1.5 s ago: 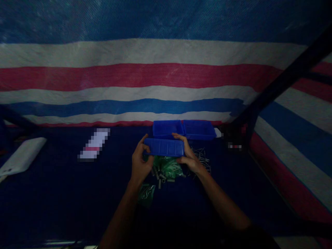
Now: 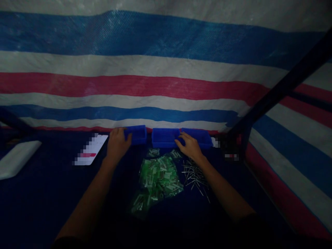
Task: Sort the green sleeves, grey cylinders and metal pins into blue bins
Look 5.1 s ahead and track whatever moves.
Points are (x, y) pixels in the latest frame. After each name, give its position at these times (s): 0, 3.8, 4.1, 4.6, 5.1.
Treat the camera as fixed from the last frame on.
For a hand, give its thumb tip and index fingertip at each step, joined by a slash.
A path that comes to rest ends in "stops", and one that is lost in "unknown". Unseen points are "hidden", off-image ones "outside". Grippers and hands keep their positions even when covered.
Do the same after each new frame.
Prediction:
left hand: (131, 133)/(127, 128) (154, 191)/(158, 173) (151, 170)/(156, 163) (155, 139)/(158, 136) (152, 127)/(158, 138)
right hand: (176, 140)/(177, 136) (180, 136)/(177, 132) (167, 151)/(163, 147) (163, 132)/(157, 135) (167, 137)/(164, 138)

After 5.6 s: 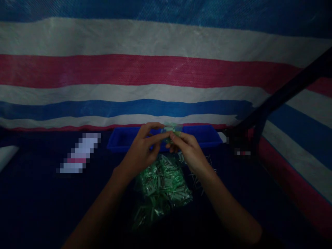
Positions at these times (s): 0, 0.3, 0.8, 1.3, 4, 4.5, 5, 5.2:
small green packet of sleeves: (171, 131) (162, 138) (140, 138) (118, 137) stops
small green packet of sleeves: hidden hidden hidden hidden (171, 133) (166, 135) (163, 140) (156, 138)
left hand: (161, 141)/(172, 135) (158, 139)/(159, 131) (142, 142)/(141, 137) (156, 157)/(160, 154) (147, 125)/(160, 146) (159, 141)/(161, 140) (164, 151)/(167, 148) (154, 130)/(157, 145)
right hand: (170, 133)/(166, 142) (160, 144)/(155, 140) (168, 153)/(168, 154) (165, 170)/(171, 158) (181, 140)/(180, 143) (173, 138)/(169, 146) (169, 139)/(167, 144) (166, 145)/(160, 143)

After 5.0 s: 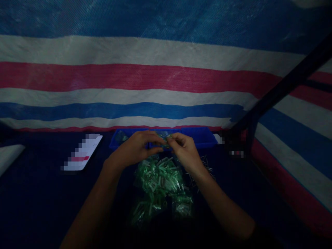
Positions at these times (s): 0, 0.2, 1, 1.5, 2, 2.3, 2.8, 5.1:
small green packet of sleeves: (162, 138) (155, 136) (141, 139) (133, 140) hidden hidden hidden hidden
small green packet of sleeves: hidden hidden hidden (152, 158) (154, 138) (156, 137) (144, 127) (136, 129)
small black box with red and white label: (237, 151) (237, 151) (237, 151) (237, 151) (237, 151) (237, 151) (237, 151) (220, 129)
left hand: (162, 148)/(165, 145) (153, 129)/(156, 143) (140, 135)/(138, 127) (149, 152)/(146, 158) (150, 139)/(152, 146) (149, 137)/(152, 138) (131, 119)/(143, 130) (133, 130)/(139, 128)
right hand: (167, 137)/(165, 141) (164, 142)/(159, 141) (153, 161)/(150, 157) (157, 160)/(156, 160) (160, 148)/(156, 147) (163, 137)/(159, 141) (148, 133)/(144, 135) (207, 128)/(212, 125)

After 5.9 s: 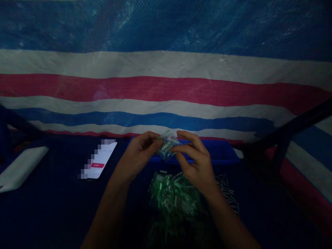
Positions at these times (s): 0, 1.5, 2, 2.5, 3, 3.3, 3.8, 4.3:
small green packet of sleeves: (168, 145) (157, 151) hidden hidden hidden hidden hidden hidden
small green packet of sleeves: hidden (162, 183) (168, 176) (176, 151) (184, 144) (178, 146) (153, 152) hidden
small green packet of sleeves: hidden hidden hidden (167, 187) (167, 187) (167, 187) (167, 187) (167, 178)
left hand: (163, 140)/(165, 142) (158, 148)/(162, 146) (164, 154)/(165, 154) (172, 145)/(172, 136) (185, 161)/(185, 154) (173, 141)/(174, 148) (152, 140)/(140, 128) (165, 148)/(166, 143)
right hand: (178, 151)/(170, 152) (166, 174)/(160, 173) (175, 168)/(172, 171) (186, 152)/(185, 154) (190, 145)/(189, 146) (187, 153)/(178, 149) (167, 174)/(162, 166) (171, 167)/(166, 166)

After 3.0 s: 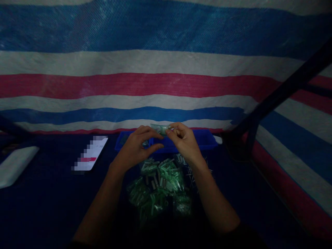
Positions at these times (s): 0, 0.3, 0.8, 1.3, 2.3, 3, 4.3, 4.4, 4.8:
small green packet of sleeves: (160, 130) (156, 132) (139, 142) hidden hidden hidden hidden hidden hidden
small green packet of sleeves: (148, 167) (148, 167) (148, 167) (149, 160) (162, 127) (157, 122) (135, 146) stops
small green packet of sleeves: hidden hidden hidden hidden hidden hidden (146, 170) (162, 175) (184, 171)
left hand: (162, 144)/(163, 139) (151, 128)/(154, 136) (137, 131)/(128, 122) (147, 136)/(151, 133) (156, 132)/(156, 130) (154, 125)/(153, 119) (141, 168)/(138, 173) (150, 170)/(151, 174) (167, 198)/(170, 193)
right hand: (166, 131)/(167, 132) (164, 137)/(156, 134) (151, 160)/(148, 153) (155, 154)/(150, 153) (167, 131)/(165, 131) (168, 130)/(163, 130) (173, 180)/(170, 175) (173, 179)/(168, 173) (187, 176)/(194, 163)

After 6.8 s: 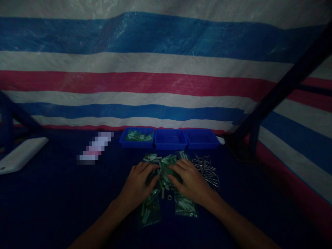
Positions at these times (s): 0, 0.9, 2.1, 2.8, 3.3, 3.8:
small green packet of sleeves: hidden hidden (168, 167) (168, 174) (169, 179) (173, 170)
left hand: (155, 175)/(159, 169) (145, 157)/(148, 157) (163, 172)/(164, 174) (157, 170)/(162, 169) (154, 175)/(164, 175) (162, 176)/(168, 173)
right hand: (169, 176)/(166, 170) (170, 173)/(166, 172) (178, 182)/(164, 170) (176, 178)/(173, 168) (181, 187)/(174, 164) (186, 177)/(183, 179)

